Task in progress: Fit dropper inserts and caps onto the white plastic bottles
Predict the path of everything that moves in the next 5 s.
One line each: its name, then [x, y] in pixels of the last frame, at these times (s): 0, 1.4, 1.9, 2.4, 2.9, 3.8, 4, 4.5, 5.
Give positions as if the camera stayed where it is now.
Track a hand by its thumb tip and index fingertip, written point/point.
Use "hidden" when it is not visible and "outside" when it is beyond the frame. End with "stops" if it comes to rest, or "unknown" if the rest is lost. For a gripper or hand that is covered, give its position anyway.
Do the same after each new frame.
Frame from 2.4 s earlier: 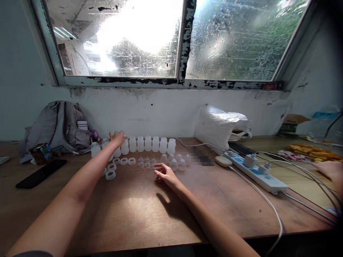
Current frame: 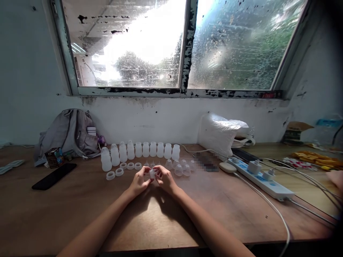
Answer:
white screw collar ring: [152, 174] [152, 175] [153, 179] [153, 181] [153, 181] [152, 177] [149, 179] [150, 182] [152, 176]
left hand: [153, 179]/[152, 171] [154, 181]/[153, 170] [156, 184]/[156, 174] [157, 186]/[155, 180] [156, 185]/[156, 181] [150, 176]/[152, 173] [146, 173]/[149, 171] [146, 171]/[149, 171] [155, 180]/[152, 172]
right hand: [157, 176]/[154, 169] [154, 173]/[154, 169] [153, 177]/[156, 176] [154, 180]/[157, 179] [156, 180]/[158, 179] [153, 175]/[154, 175] [154, 170]/[152, 170] [153, 172]/[153, 174] [157, 169]/[157, 171]

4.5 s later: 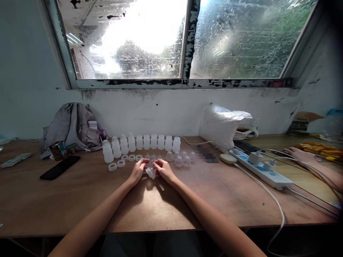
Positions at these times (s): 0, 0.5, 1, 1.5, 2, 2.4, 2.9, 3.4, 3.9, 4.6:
white plastic bottle: [139, 143] [139, 143] [139, 143] [140, 143] [142, 145] [144, 154] [148, 164] stops
white screw collar ring: [150, 172] [152, 167] [152, 163] [159, 163] [158, 161] [158, 162] [157, 159] [157, 156] [158, 158] [157, 160]
clear dropper insert: [152, 169] [155, 167] [156, 163] [161, 161] [161, 160] [162, 162] [160, 159] stops
left hand: [146, 162]/[150, 162] [155, 171]/[152, 163] [154, 167]/[153, 161] [142, 142]/[141, 137] [141, 140]/[141, 140] [143, 153]/[144, 152] [151, 165]/[146, 153] [150, 165]/[144, 151] [146, 168]/[147, 154] [146, 168]/[149, 157]
right hand: [153, 163]/[153, 165] [157, 160]/[157, 162] [158, 159]/[159, 164] [162, 158]/[163, 162] [162, 157]/[163, 161] [162, 158]/[162, 160] [162, 157]/[162, 159] stops

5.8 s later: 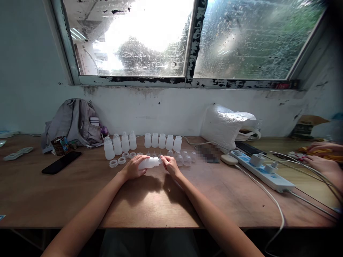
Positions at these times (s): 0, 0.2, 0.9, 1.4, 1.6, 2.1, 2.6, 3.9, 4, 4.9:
white plastic bottle: [148, 163] [149, 163] [152, 163] [147, 159] [147, 159] [148, 160] [150, 161] [153, 164] [153, 163] [141, 140]
white screw collar ring: [158, 160] [158, 161] [160, 157] [154, 155] [154, 155] [156, 156] [158, 158] [154, 155] [153, 153] [140, 133]
clear dropper insert: [161, 160] [161, 160] [159, 155] [157, 152] [158, 152] [159, 155] [162, 156] [154, 152] [153, 150] hidden
clear dome cap: [170, 153] [170, 153] [170, 153] [170, 153] [170, 155] [165, 152] [162, 157] [154, 151] [153, 151] [140, 130]
left hand: [146, 168]/[151, 157] [147, 168]/[151, 157] [155, 167]/[154, 156] [149, 164]/[148, 153] [149, 164]/[148, 153] [150, 165]/[149, 154] [150, 166]/[151, 155] [159, 174]/[154, 162] [158, 171]/[152, 156] [143, 131]/[140, 130]

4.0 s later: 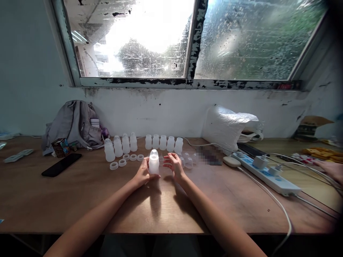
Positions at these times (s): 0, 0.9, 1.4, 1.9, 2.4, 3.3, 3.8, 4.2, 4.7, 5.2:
white plastic bottle: [154, 166] [142, 141] stops
white screw collar ring: [154, 156] [141, 135] stops
white screw collar ring: [114, 166] [114, 166] [114, 166] [114, 166] [114, 166] [114, 166] [118, 163] [144, 160] [153, 164] [158, 166]
clear dropper insert: hidden [162, 161] [162, 161] [162, 161] [162, 161] [160, 163] [158, 164] [156, 164] [156, 165] [159, 165]
clear dome cap: [154, 153] [141, 132] hidden hidden hidden [141, 133] stops
left hand: [159, 174]/[153, 159] [144, 133]/[141, 131] [143, 133]/[141, 133] [143, 133]/[141, 133] [144, 133]/[143, 127] [121, 165]/[121, 159] [122, 163]/[121, 157] [145, 156]/[147, 154] [152, 161]/[154, 159] [157, 163]/[160, 161]
right hand: [170, 154]/[169, 154] [165, 157]/[165, 158] [163, 158]/[163, 159] [163, 158]/[163, 160] [162, 159]/[163, 160] [154, 169]/[153, 163] [160, 168]/[158, 166] [157, 168]/[157, 166] [158, 167]/[157, 166] [159, 166]/[160, 162]

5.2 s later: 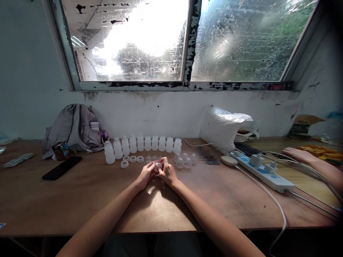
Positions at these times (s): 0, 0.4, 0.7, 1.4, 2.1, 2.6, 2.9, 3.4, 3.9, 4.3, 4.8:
white plastic bottle: [148, 143] [148, 143] [148, 143] [148, 143] [148, 143] [148, 143] [148, 143] [150, 145] [153, 166] [158, 170] [158, 171]
white screw collar ring: [158, 166] [160, 168] [160, 169] [160, 169] [158, 165] [159, 164] [159, 165] [163, 163] [162, 159] [165, 158] [158, 158]
clear dropper insert: [159, 166] [160, 167] hidden hidden [158, 163] [159, 161] [159, 162] [162, 160] [162, 159] [162, 154] [159, 153]
left hand: [157, 164]/[160, 162] [159, 166]/[162, 163] [159, 167]/[163, 165] [161, 168]/[164, 165] [155, 162]/[152, 157] [152, 149]/[150, 146] [151, 141]/[150, 139] [149, 143]/[149, 142] [154, 165]/[152, 155] [160, 171]/[156, 158] [161, 171]/[155, 158]
right hand: [158, 167]/[160, 163] [159, 168]/[160, 166] [160, 168]/[161, 167] [161, 168]/[161, 167] [159, 164]/[159, 166] [162, 165]/[162, 165] [162, 166]/[162, 164] [166, 166]/[162, 159] [162, 160]/[163, 158] [165, 157]/[166, 154] [163, 160]/[161, 154]

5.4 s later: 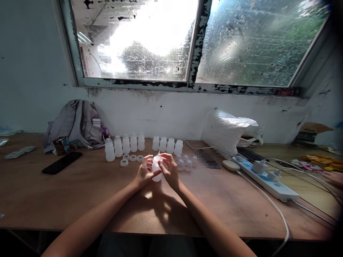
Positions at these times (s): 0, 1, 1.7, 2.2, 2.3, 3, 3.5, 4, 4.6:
white plastic bottle: [156, 171] [152, 163] [150, 165] [151, 166] [151, 165] [157, 173] [153, 165] [148, 164] [147, 165]
white screw collar ring: [158, 159] [160, 160] [160, 163] [160, 164] [160, 162] [164, 165] [161, 161] [157, 161] [156, 163]
clear dropper insert: [159, 155] [164, 159] [164, 163] [164, 163] [164, 162] hidden hidden [161, 160] [160, 161]
clear dome cap: [181, 165] [181, 165] [181, 165] [181, 165] [181, 165] [181, 165] [181, 165] [178, 162] [168, 158]
left hand: [160, 172]/[154, 157] [154, 167]/[152, 160] [152, 170]/[151, 161] [153, 170]/[152, 160] [152, 168]/[152, 161] [156, 164]/[164, 170] [156, 170]/[154, 160] [149, 168]/[148, 159] [149, 169]/[148, 163]
right hand: [160, 162]/[161, 155] [165, 157]/[164, 158] [165, 157]/[169, 167] [165, 158]/[169, 165] [165, 157]/[167, 164] [164, 157]/[160, 156] [162, 158]/[161, 156] [178, 163]/[175, 160] [172, 154]/[171, 155]

